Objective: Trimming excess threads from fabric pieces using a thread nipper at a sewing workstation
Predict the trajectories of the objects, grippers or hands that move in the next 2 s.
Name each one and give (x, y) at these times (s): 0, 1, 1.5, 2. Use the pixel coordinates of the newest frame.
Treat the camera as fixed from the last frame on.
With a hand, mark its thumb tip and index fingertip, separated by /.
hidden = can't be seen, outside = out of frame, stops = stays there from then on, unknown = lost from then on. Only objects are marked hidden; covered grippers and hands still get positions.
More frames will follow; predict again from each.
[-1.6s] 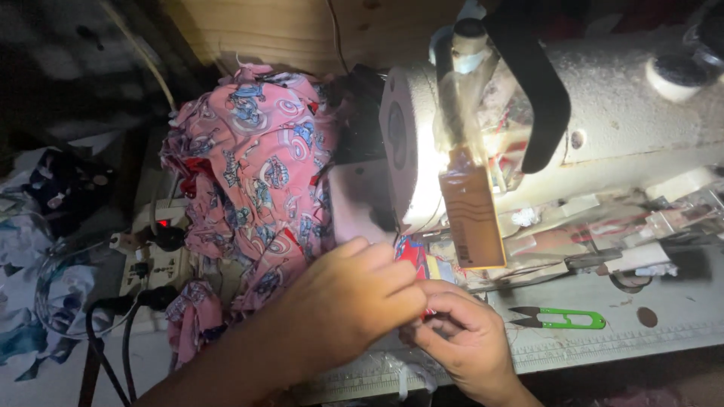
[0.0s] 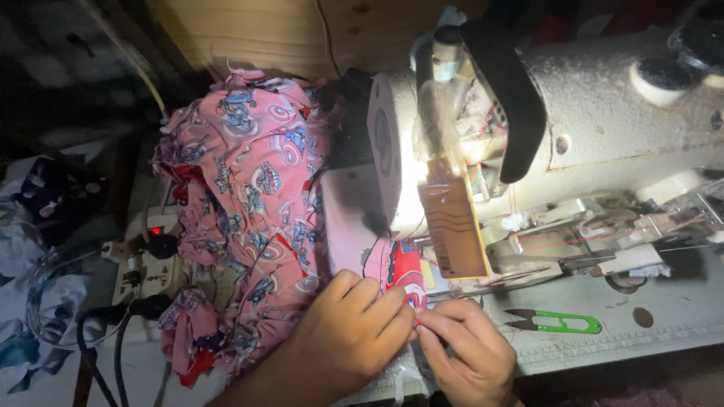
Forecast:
pink printed fabric piece with red trim: (390, 271) (349, 247) (344, 246) (323, 240)
left hand: (420, 320)/(394, 323) (395, 232)/(387, 224) (398, 224)/(387, 222) (320, 175)/(323, 171)

